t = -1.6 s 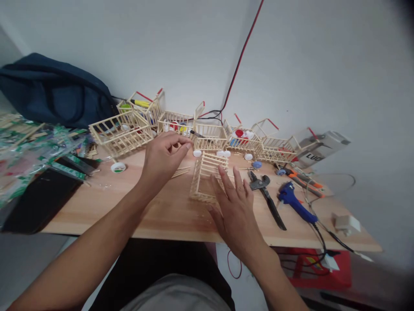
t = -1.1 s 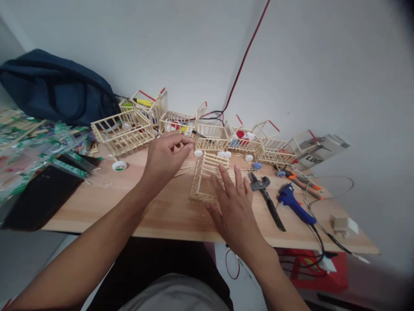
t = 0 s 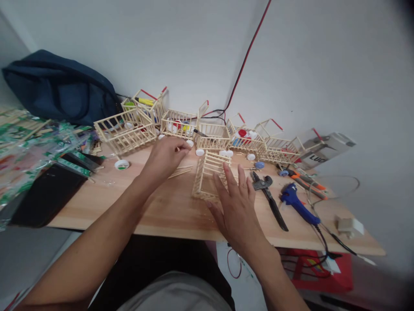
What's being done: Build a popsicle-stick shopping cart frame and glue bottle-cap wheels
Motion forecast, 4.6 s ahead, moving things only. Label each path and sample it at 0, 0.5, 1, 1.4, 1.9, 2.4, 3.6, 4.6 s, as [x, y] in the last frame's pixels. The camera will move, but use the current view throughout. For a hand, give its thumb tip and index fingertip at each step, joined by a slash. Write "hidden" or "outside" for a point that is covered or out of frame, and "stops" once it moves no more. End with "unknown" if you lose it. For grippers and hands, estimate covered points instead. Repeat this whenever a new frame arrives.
short thin wooden stick: [184, 168] [184, 168] [182, 153] [182, 135] [186, 142] [183, 144] stops
left hand: [186, 151]/[191, 153] [176, 166]/[180, 171] [177, 154]/[182, 157] [184, 137]/[182, 142] [192, 142]/[188, 144] [192, 139]/[187, 143] [190, 138]/[185, 143] [189, 137]/[184, 143]
right hand: [211, 198]/[213, 175] [213, 199]/[215, 177] [240, 198]/[239, 180] [283, 198]/[286, 184] [297, 208]/[303, 201] [297, 205]/[298, 199] [206, 200]/[204, 173] [208, 188]/[212, 163]

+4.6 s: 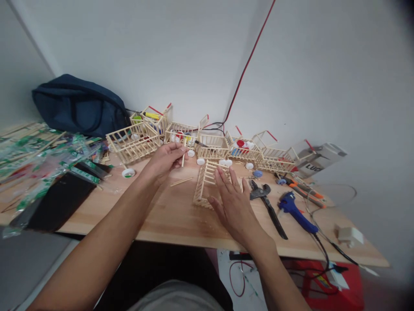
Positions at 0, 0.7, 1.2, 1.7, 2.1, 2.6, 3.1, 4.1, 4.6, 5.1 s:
blue hot glue gun: [292, 207] [291, 205] [296, 207] [372, 212] [357, 212] [271, 191] [252, 192] [248, 190] stops
short thin wooden stick: [184, 154] [182, 151] [181, 151] [182, 151] [196, 151] [201, 168] [201, 176] stops
left hand: [192, 149]/[187, 153] [187, 149]/[185, 150] [186, 149]/[183, 150] [186, 148]/[184, 149] [203, 146]/[199, 150] [208, 167]/[207, 168] [210, 172]/[206, 176] stops
right hand: [209, 195]/[213, 172] [303, 220]/[306, 211] [298, 214]/[304, 212] [345, 216]/[341, 210] [326, 216]/[311, 204] [256, 204]/[243, 198] [244, 205]/[233, 209] [239, 203]/[233, 207] stops

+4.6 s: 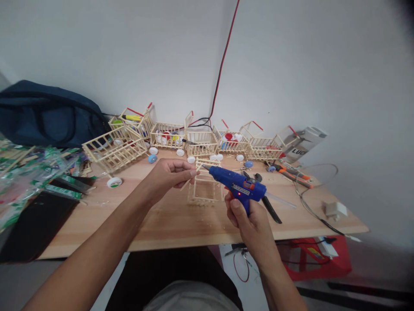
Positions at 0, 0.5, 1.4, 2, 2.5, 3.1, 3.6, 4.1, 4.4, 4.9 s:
blue hot glue gun: [238, 185] [238, 185] [238, 186] [239, 186] [238, 186] [239, 186] [240, 188] [232, 193] [229, 195] [227, 194]
short thin wooden stick: [189, 179] [189, 179] [189, 179] [189, 180] [188, 180] [189, 180] [188, 175] [186, 166] stops
left hand: [199, 173]/[196, 177] [200, 173]/[197, 178] [199, 173]/[197, 178] [200, 173]/[197, 178] [200, 173]/[196, 178] [200, 174]/[197, 179] [194, 168]/[195, 172] [190, 162]/[186, 166] stops
right hand: [231, 198]/[225, 202] [232, 199]/[226, 203] [231, 199]/[227, 204] [232, 198]/[228, 205] [231, 199]/[227, 206] [232, 199]/[228, 205] [236, 200]/[225, 203] [229, 205]/[219, 215] [224, 208]/[217, 215] [222, 208]/[220, 217]

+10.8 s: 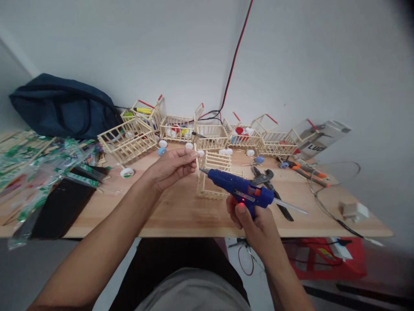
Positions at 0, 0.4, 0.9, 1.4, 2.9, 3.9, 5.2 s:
blue hot glue gun: [241, 188] [237, 187] [252, 192] [298, 172] [301, 191] stops
short thin wooden stick: [197, 159] [197, 159] [194, 156] [188, 147] [232, 175] [224, 177] [220, 180]
left hand: [200, 156]/[197, 159] [200, 157]/[197, 161] [194, 150]/[192, 151] [188, 140]/[185, 143] [229, 174]/[224, 178] [238, 169]/[223, 170] [225, 154]/[218, 163]
right hand: [235, 202]/[225, 206] [233, 200]/[227, 209] [244, 204]/[231, 203] [293, 184]/[300, 167] [268, 178]/[263, 173] [239, 176]/[232, 177] [228, 174]/[228, 178]

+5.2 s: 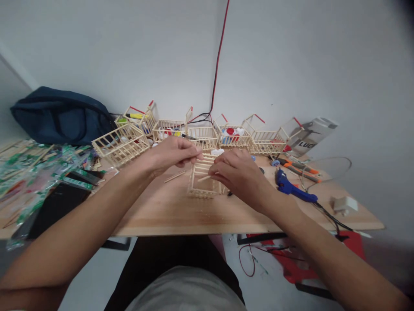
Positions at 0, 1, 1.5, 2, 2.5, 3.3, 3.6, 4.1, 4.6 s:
left hand: [207, 153]/[202, 162] [178, 151]/[179, 158] [177, 152]/[178, 159] [177, 152]/[178, 159] [177, 152]/[178, 158] [179, 152]/[178, 157] [185, 162]/[183, 162] [207, 173]/[205, 177] [211, 175]/[204, 183]
right hand: [212, 172]/[213, 176] [206, 175]/[208, 178] [205, 175]/[208, 178] [206, 175]/[208, 178] [206, 175]/[208, 179] [221, 166]/[218, 168] [248, 170]/[246, 172] [238, 180]/[235, 183] [235, 182]/[233, 185]

